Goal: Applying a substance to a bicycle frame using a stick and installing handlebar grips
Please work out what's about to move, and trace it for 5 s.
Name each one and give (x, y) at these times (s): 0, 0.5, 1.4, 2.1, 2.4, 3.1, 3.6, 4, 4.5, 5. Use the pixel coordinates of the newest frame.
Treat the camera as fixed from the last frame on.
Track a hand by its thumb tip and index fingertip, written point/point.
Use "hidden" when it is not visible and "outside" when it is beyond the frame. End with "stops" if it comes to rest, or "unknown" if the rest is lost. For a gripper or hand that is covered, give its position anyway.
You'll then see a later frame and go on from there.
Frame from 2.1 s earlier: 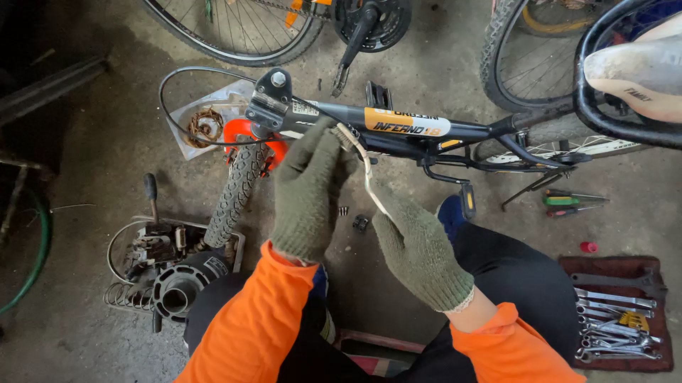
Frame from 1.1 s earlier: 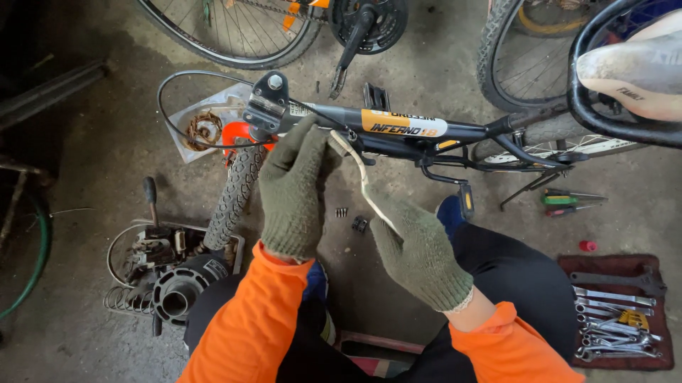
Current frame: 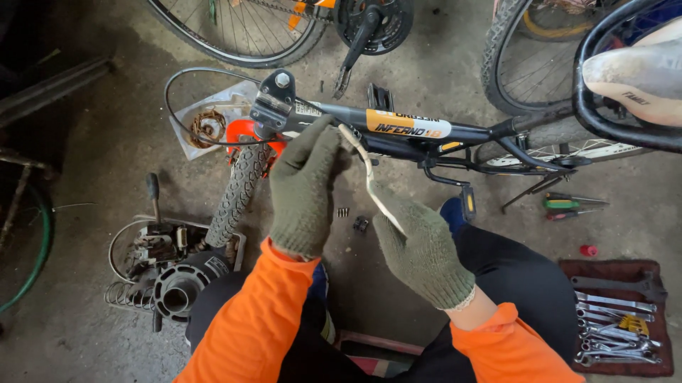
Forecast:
left hand: (334, 134)/(325, 119) (344, 135)/(332, 123) (349, 140)/(343, 131) (348, 142)/(339, 127) (335, 137)/(328, 124) (338, 136)/(332, 123) (356, 141)/(331, 112) (367, 147)/(345, 116) (360, 145)/(346, 121) (356, 139)/(345, 123)
right hand: (362, 213)/(371, 190) (382, 221)/(379, 182) (380, 218)/(377, 177) (363, 217)/(369, 182) (372, 226)/(371, 198) (366, 209)/(374, 179) (387, 215)/(383, 178) (388, 214)/(387, 175) (381, 212)/(389, 186) (386, 216)/(381, 176)

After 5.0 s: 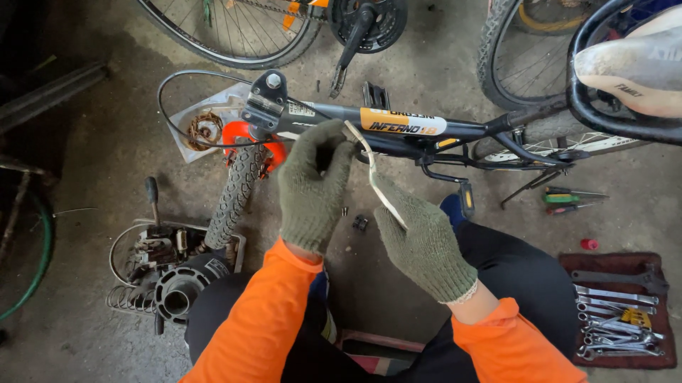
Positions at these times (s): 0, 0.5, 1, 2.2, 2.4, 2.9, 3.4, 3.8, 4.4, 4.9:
left hand: (352, 141)/(341, 125) (347, 136)/(335, 120) (369, 159)/(366, 141) (350, 136)/(332, 119) (347, 135)/(327, 122) (354, 133)/(336, 119) (346, 139)/(329, 121) (350, 135)/(334, 121) (361, 141)/(349, 127) (334, 133)/(315, 121)
right hand: (384, 216)/(378, 177) (362, 207)/(375, 193) (389, 214)/(381, 176) (384, 214)/(378, 173) (380, 215)/(376, 176) (385, 216)/(380, 176) (370, 212)/(376, 202) (387, 218)/(381, 179) (380, 211)/(380, 210) (384, 221)/(376, 183)

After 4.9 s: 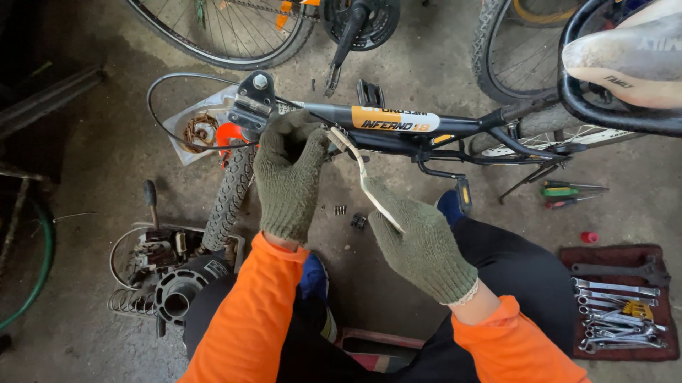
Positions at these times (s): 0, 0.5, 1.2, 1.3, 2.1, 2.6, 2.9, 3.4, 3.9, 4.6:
left hand: (324, 132)/(304, 121) (328, 135)/(312, 123) (349, 138)/(342, 126) (348, 138)/(342, 129) (345, 138)/(341, 135) (346, 139)/(344, 137) (331, 133)/(325, 131) (332, 132)/(328, 132) stops
right hand: (378, 220)/(368, 181) (379, 218)/(369, 178) (382, 216)/(376, 175) (366, 206)/(372, 205) (379, 212)/(373, 174) (360, 202)/(371, 198) (376, 217)/(370, 178) (376, 219)/(370, 178) (375, 220)/(367, 180) (380, 217)/(372, 174)

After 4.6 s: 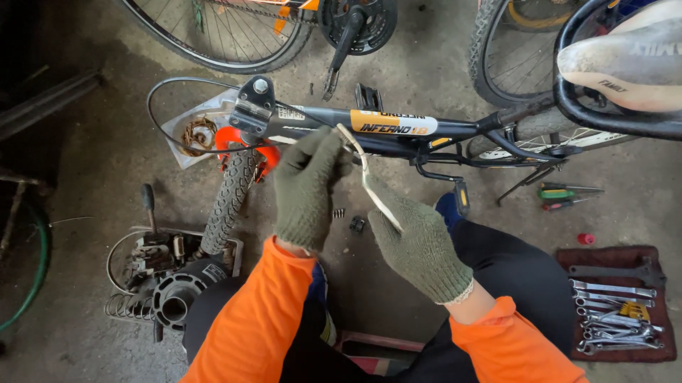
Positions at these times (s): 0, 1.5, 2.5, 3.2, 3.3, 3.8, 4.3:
left hand: (335, 139)/(331, 137) (339, 138)/(334, 129) (318, 135)/(316, 126) (323, 139)/(324, 130) (333, 139)/(335, 132) (354, 144)/(356, 147) (329, 136)/(332, 139)

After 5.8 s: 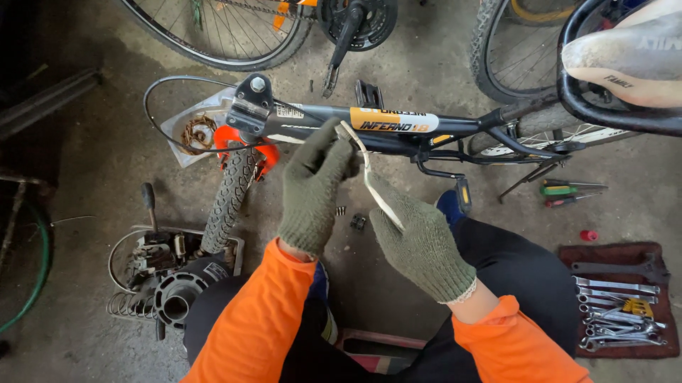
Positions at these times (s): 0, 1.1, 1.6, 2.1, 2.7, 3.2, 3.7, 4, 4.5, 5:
white toothbrush: (367, 172) (361, 179) (360, 178) (362, 178) (364, 176) (362, 177) (356, 183) (363, 177) stops
small metal part: (339, 130) (319, 125) (324, 128) (326, 129) (336, 131) (333, 133) (328, 133) (325, 133) (332, 142) hidden
left hand: (347, 142)/(335, 118) (325, 136)/(320, 118) (333, 138)/(322, 122) (336, 133)/(325, 116) (345, 137)/(338, 124) (341, 140)/(332, 125) (310, 133)/(291, 112) (339, 137)/(326, 120) (346, 142)/(334, 135) (334, 136)/(323, 128)
right hand: (380, 217)/(373, 173) (374, 224)/(368, 179) (348, 221)/(363, 206) (374, 224)/(373, 201) (375, 219)/(371, 176) (374, 222)/(369, 179) (359, 216)/(369, 186) (361, 221)/(371, 189) (376, 211)/(368, 195) (383, 223)/(368, 177)

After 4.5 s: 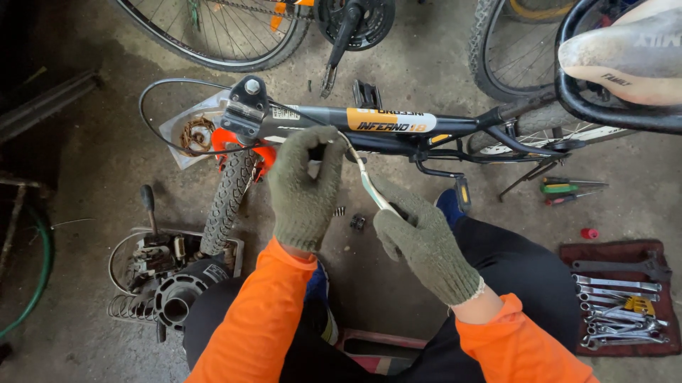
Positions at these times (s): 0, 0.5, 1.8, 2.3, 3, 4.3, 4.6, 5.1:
left hand: (343, 141)/(331, 134) (331, 135)/(319, 127) (349, 142)/(341, 135) (342, 139)/(339, 126) (342, 143)/(341, 130) (349, 146)/(346, 139) (337, 140)/(337, 136) (341, 143)/(334, 136)
right hand: (374, 210)/(366, 194) (381, 222)/(366, 176) (381, 218)/(370, 174) (379, 211)/(376, 180) (378, 207)/(371, 198) (379, 208)/(379, 182) (376, 209)/(376, 192) (377, 210)/(374, 188)

